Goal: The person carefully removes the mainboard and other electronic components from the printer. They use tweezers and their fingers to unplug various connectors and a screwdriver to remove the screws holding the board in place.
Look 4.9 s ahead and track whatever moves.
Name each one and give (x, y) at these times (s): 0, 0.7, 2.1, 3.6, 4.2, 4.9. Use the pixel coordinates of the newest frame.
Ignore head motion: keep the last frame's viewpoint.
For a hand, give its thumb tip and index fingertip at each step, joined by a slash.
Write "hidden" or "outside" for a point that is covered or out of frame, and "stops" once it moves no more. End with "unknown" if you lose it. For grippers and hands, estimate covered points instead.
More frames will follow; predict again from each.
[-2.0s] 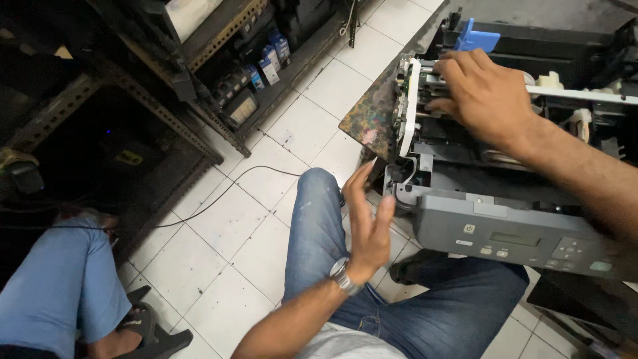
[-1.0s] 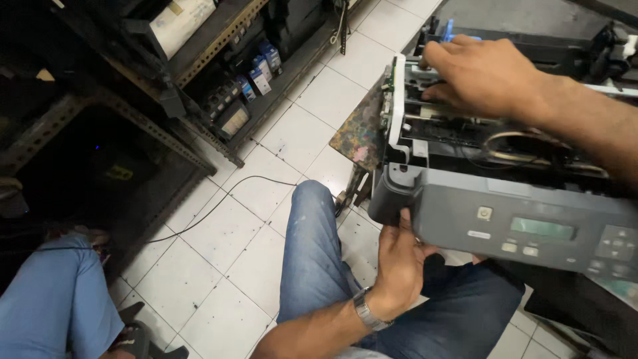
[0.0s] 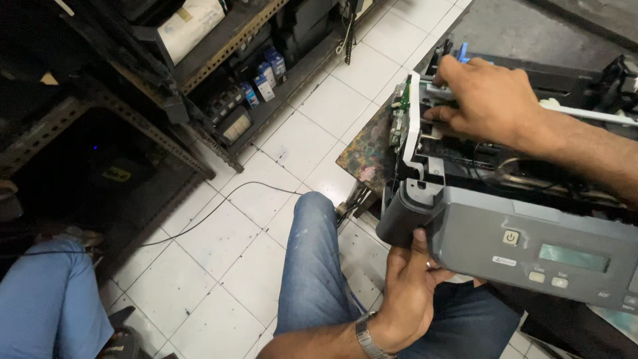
left hand: (418, 231)/(439, 221) (415, 231)/(436, 219) (411, 235)/(421, 211) (409, 236)/(421, 218) stops
right hand: (430, 114)/(447, 82) (424, 118)/(452, 82) (434, 122)/(435, 122) (429, 116)/(443, 107) (427, 122)/(445, 117) (426, 114)/(434, 107)

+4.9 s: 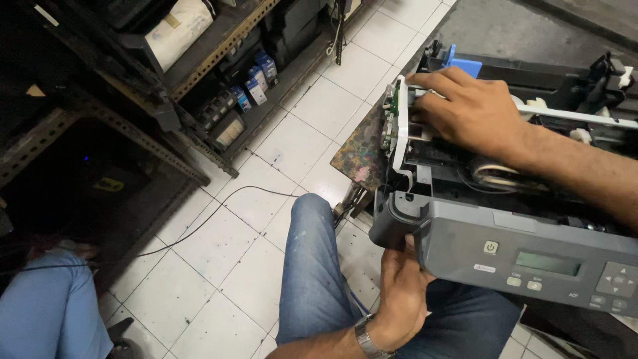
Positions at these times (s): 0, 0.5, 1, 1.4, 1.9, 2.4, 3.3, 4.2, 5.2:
grey printer with top cover removed: (523, 186) (523, 187) (519, 188) (518, 191) (516, 191) (513, 193) (519, 201) (561, 213) (561, 213)
small black plastic printer part: hidden hidden hidden hidden hidden hidden hidden (533, 193) (536, 207)
left hand: (408, 237)/(420, 216) (407, 238)/(420, 218) (404, 239)/(411, 218) (413, 261)/(412, 234) (400, 242)/(416, 229) (396, 248)/(403, 238) (390, 274)/(398, 259) (524, 207)/(536, 180) (521, 206)/(533, 193)
right hand: (418, 113)/(426, 106) (423, 112)/(417, 112) (428, 127)/(416, 121) (451, 142)/(433, 138) (426, 134)/(427, 125) (435, 143)/(439, 139) (449, 159)/(454, 142) (526, 201)/(536, 179) (511, 212)/(542, 202)

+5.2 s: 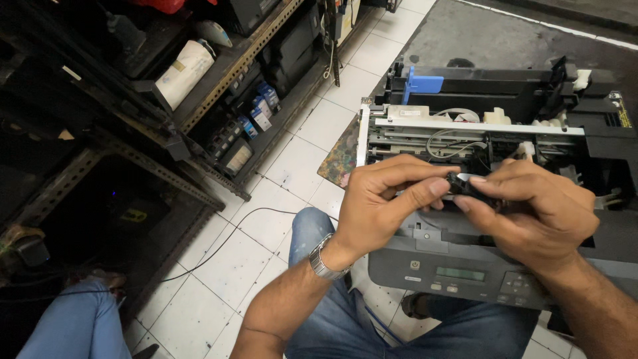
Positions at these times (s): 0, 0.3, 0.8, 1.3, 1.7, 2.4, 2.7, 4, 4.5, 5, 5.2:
right hand: (455, 196)/(480, 183) (454, 200)/(479, 189) (459, 196)/(483, 185) (458, 196)/(482, 197) (458, 197)/(482, 202) (457, 197)/(480, 204) (459, 195)/(480, 204) (458, 196)/(483, 198) stops

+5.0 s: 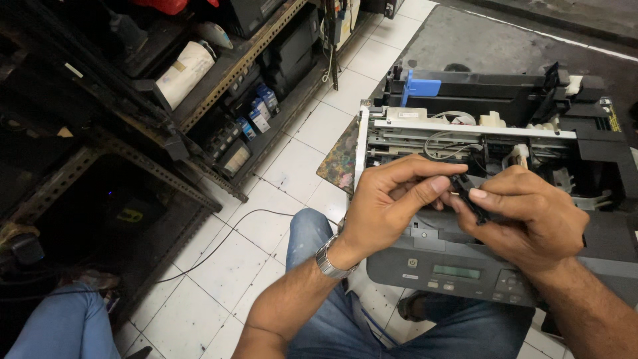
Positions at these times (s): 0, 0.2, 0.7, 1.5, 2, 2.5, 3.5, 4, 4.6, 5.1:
left hand: (445, 182)/(463, 168) (446, 183)/(461, 168) (443, 201)/(436, 175) (438, 193)/(439, 167) (437, 194)/(438, 169) (441, 189)/(445, 169) (442, 188)/(444, 170) (440, 184)/(446, 167) (434, 185)/(436, 182) (434, 176)/(436, 180)
right hand: (452, 198)/(471, 195) (451, 198)/(475, 195) (464, 198)/(489, 197) (464, 192)/(484, 194) (466, 196)/(483, 187) (477, 187)/(486, 174) (469, 193)/(486, 180) (468, 194)/(486, 183) (457, 196)/(480, 187) (465, 192)/(483, 184)

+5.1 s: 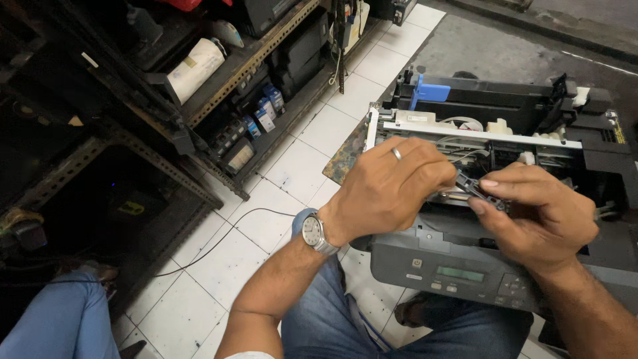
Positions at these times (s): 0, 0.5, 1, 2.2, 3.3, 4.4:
small black plastic printer part: (478, 191) (477, 189) (476, 188) (462, 172) (471, 168) (489, 164)
left hand: (447, 174)/(447, 179) (431, 178)/(440, 164) (451, 189)/(459, 173) (421, 191)/(427, 168) (451, 178)/(454, 156) (474, 171)/(478, 162)
right hand: (472, 195)/(491, 187) (474, 196)/(497, 186) (478, 193)/(502, 184) (474, 180)/(474, 163) (487, 177)/(495, 165) (499, 174)/(486, 184)

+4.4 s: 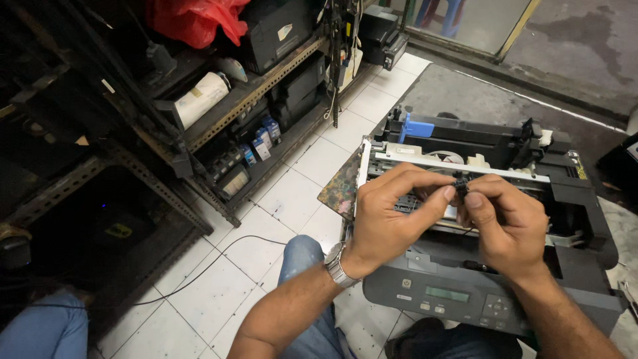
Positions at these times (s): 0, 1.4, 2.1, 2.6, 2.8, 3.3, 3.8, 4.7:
small black plastic printer part: (462, 186) (461, 193) (466, 193) (471, 197) (472, 200) (475, 206) (475, 216) (472, 218)
left hand: (449, 190)/(451, 183) (448, 192)/(452, 187) (454, 188)/(453, 180) (459, 186)/(459, 182) (460, 188)/(459, 185) (458, 196)/(460, 189) (459, 208)/(459, 198) (459, 218)/(457, 206)
right hand: (471, 196)/(461, 206) (473, 202)/(467, 214) (479, 200)/(474, 218) (484, 203)/(475, 221) (486, 204)/(479, 226) (490, 208)/(486, 233) (491, 217)/(481, 241) (487, 220)/(481, 235)

